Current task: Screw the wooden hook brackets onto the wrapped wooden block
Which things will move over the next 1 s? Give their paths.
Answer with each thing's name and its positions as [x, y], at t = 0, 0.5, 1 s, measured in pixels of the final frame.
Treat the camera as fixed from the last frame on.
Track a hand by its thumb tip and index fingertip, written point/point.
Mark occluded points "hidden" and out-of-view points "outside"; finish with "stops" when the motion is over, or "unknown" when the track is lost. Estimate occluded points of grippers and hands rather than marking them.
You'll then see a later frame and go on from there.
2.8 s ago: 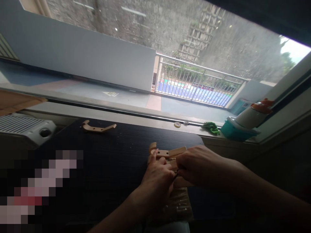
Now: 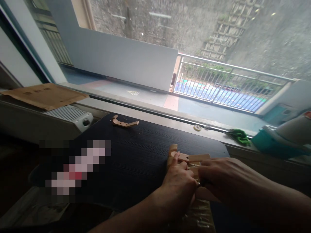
right hand: [203, 185]/[197, 193] [211, 186]/[207, 193] [207, 183]/[214, 193]

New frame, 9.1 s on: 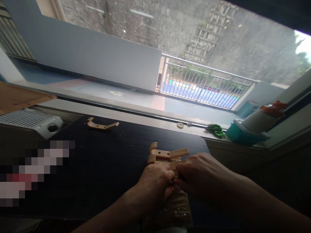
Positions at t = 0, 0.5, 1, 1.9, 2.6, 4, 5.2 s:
black-handled screwdriver: [176, 175] [176, 173] [179, 173] [184, 173] [196, 175] [205, 188] [188, 177]
left hand: [173, 186]/[175, 186] [174, 186]/[177, 189] [173, 184]/[175, 187] [171, 188]/[179, 181] [150, 187]/[151, 170] [162, 183]/[169, 176] [174, 186]/[175, 188]

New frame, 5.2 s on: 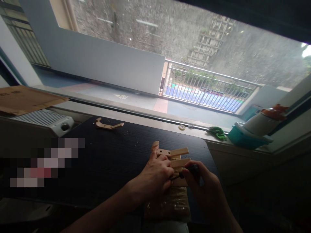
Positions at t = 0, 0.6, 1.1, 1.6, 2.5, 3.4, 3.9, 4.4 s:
black-handled screwdriver: [186, 172] [200, 200] outside outside [185, 220] [181, 223] [184, 226] [187, 226]
plastic-wrapped wooden block with hooks: [169, 192] [168, 193] [166, 223] outside outside [161, 227] [162, 228] outside
left hand: [174, 181]/[174, 183] [142, 187]/[141, 169] [146, 231]/[148, 201] outside/[138, 208] [163, 206]/[168, 212] [168, 212]/[166, 204] [175, 217]/[175, 200] [179, 223]/[176, 201]
right hand: [185, 171]/[185, 173] [211, 193]/[204, 192] outside outside [183, 209]/[192, 216] [180, 212]/[190, 223] [182, 219]/[189, 224] [187, 222]/[188, 222]

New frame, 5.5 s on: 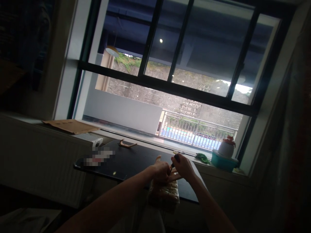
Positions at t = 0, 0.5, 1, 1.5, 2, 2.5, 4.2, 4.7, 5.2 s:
right hand: [173, 157]/[175, 162] [173, 157]/[175, 162] [175, 158]/[177, 162] [175, 159]/[177, 163] [175, 159]/[176, 163] [175, 159]/[177, 164] [170, 163]/[170, 163] [170, 165]/[171, 164] [170, 161]/[171, 160]

